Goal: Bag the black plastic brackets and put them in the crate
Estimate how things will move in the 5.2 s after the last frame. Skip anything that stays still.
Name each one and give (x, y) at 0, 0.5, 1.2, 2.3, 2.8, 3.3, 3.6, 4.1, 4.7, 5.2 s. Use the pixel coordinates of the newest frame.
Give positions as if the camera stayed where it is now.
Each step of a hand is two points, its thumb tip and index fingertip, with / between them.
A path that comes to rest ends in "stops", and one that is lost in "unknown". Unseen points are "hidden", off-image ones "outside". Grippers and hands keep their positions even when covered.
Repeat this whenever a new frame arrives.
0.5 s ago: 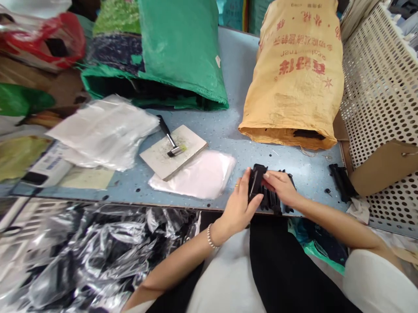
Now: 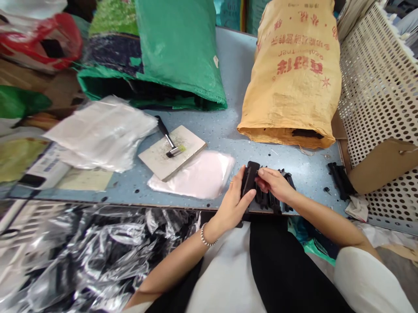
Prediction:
black plastic bracket set: (250, 181) (238, 181) (243, 174) (178, 207) hidden hidden hidden hidden hidden hidden
bundle of black plastic brackets: hidden (258, 170) (258, 170) (258, 170) (258, 170) (258, 170) (258, 170) (257, 167) (226, 189) (186, 186)
clear plastic bag: hidden hidden (207, 175) (176, 203) (34, 281) hidden hidden hidden hidden hidden
clear plastic bag: hidden hidden hidden hidden hidden hidden hidden (209, 172) (200, 173) (183, 184)
left hand: (251, 189)/(243, 166) (239, 172)/(246, 170) (211, 175)/(211, 180) (181, 247)/(190, 230) (63, 267)/(68, 261) (65, 223)/(66, 226) (154, 211)/(158, 210) (213, 174)/(212, 176) (200, 185)/(210, 170) (191, 221)/(198, 209)
right hand: (260, 170)/(254, 181) (279, 179)/(283, 167) (246, 190)/(241, 188) (210, 221)/(208, 208) (219, 207)/(223, 200) (219, 213)/(222, 207) (240, 190)/(244, 180) (251, 185)/(254, 169) (233, 188)/(224, 193) (205, 218)/(203, 201)

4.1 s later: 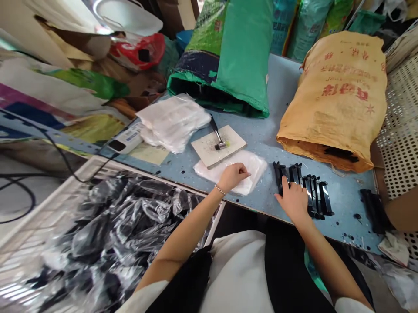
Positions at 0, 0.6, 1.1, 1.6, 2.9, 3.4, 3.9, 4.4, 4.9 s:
bundle of black plastic brackets: (287, 177) (259, 189) (231, 177) hidden hidden hidden hidden hidden hidden
bundle of black plastic brackets: hidden (296, 181) (296, 181) (296, 181) (289, 181) (262, 191) (234, 180) (60, 254) hidden
clear plastic bag: (243, 171) (242, 169) (230, 175) (92, 189) hidden hidden hidden hidden hidden
clear plastic bag: hidden hidden hidden hidden (242, 173) (242, 172) (236, 177) (57, 253) hidden
left hand: (246, 173)/(245, 176) (239, 180)/(250, 169) (232, 209)/(239, 200) (129, 191)/(131, 185) (246, 175)/(243, 177) (237, 176)/(245, 168) (243, 212)/(253, 198) (113, 242)/(115, 236) (138, 209)/(137, 209)
right hand: (279, 192)/(284, 178) (267, 190)/(256, 193) (242, 210)/(240, 195) (249, 203)/(250, 198) (292, 175)/(283, 167) (272, 195)/(266, 201) (241, 215)/(241, 194) (250, 204)/(250, 201) (251, 213)/(252, 209)

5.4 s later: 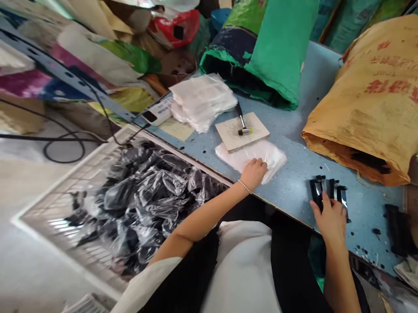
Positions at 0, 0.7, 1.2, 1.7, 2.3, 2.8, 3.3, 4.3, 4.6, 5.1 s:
bundle of black plastic brackets: (320, 192) (277, 181) (266, 171) (272, 170) (142, 209) hidden hidden hidden hidden hidden
bundle of black plastic brackets: (340, 199) (340, 199) (340, 199) (340, 199) hidden hidden (331, 193) (291, 182) (290, 187) (282, 182)
clear plastic bag: (261, 161) (260, 162) (265, 165) (274, 165) (153, 198) hidden hidden hidden hidden hidden
left hand: (266, 170)/(266, 171) (249, 163)/(257, 160) (265, 189)/(281, 179) (269, 205)/(283, 193) (152, 222)/(143, 201) unknown
right hand: (314, 200)/(324, 191) (275, 191)/(274, 181) (269, 187)/(278, 172) (270, 190)/(279, 174) (242, 202)/(239, 199) (245, 206)/(244, 202) (329, 201)/(343, 188) (292, 183)/(275, 187) (289, 185)/(273, 190) (284, 183)/(270, 184)

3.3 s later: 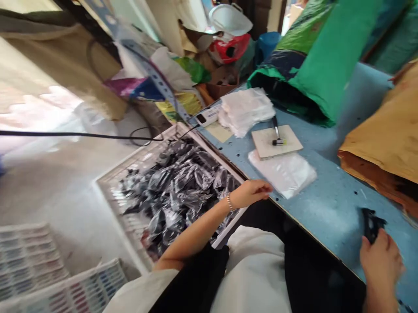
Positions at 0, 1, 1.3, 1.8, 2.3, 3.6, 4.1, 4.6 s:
bundle of black plastic brackets: (372, 226) (333, 204) (329, 208) (320, 202) (283, 183) hidden hidden hidden
clear plastic bag: hidden (293, 175) (293, 175) (294, 174) (283, 177) hidden hidden hidden
left hand: (268, 194)/(273, 191) (296, 178)/(286, 177) (292, 176)/(288, 180) (282, 178)/(296, 169) (285, 218)/(296, 209) (292, 213)/(307, 208) unknown
right hand: (367, 235)/(386, 225) (326, 205)/(305, 204) (321, 206)/(302, 207) (316, 202)/(299, 200) (295, 220)/(291, 201) (392, 207)/(388, 200) unknown

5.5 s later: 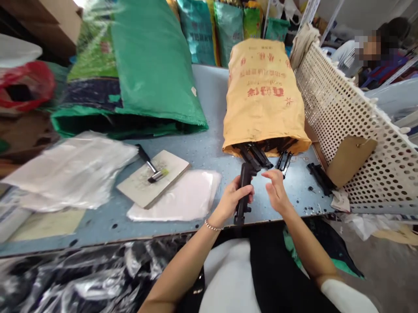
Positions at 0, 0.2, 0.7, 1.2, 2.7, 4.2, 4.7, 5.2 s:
black plastic bracket: (244, 193) (247, 204) (228, 190) (240, 191) (254, 190) stops
black plastic bracket: (284, 161) (284, 161) (284, 161) (284, 161) (231, 197) hidden hidden (235, 193)
black plastic bracket: (250, 156) (250, 156) (250, 156) (250, 156) (250, 156) (231, 192) (222, 187) (218, 187)
left hand: (254, 185)/(251, 180) (258, 200)/(253, 191) (234, 180)/(234, 182) (236, 188)/(234, 178) (229, 190)/(224, 180) (232, 181)/(236, 185) (231, 179)/(224, 182) (232, 180)/(221, 181)
right hand: (265, 186)/(259, 179) (257, 186)/(255, 186) (240, 216)/(242, 212) (278, 167)/(285, 161) (260, 160)/(259, 158) (233, 220)/(236, 213) (233, 214)/(238, 205) (237, 204)/(238, 209)

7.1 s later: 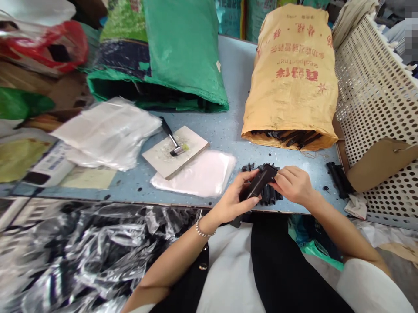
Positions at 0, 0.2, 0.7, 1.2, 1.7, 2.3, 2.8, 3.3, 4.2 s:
black plastic bracket: (259, 185) (262, 193) (262, 198) (257, 200) (251, 197) (244, 196) (239, 182) (240, 182) hidden
left hand: (257, 201)/(258, 172) (261, 209)/(261, 173) (262, 214)/(267, 178) (259, 208)/(261, 176) (254, 198)/(253, 172) (251, 193)/(248, 169) (242, 176)/(240, 160) (242, 178)/(238, 165) (266, 174)/(258, 160)
right hand: (268, 183)/(274, 184) (279, 180)/(275, 196) (280, 183)/(275, 208) (273, 195)/(273, 192) (264, 181)/(266, 191) (260, 178)/(259, 185) (247, 203)/(253, 202) (267, 190)/(265, 177) (275, 174)/(272, 172)

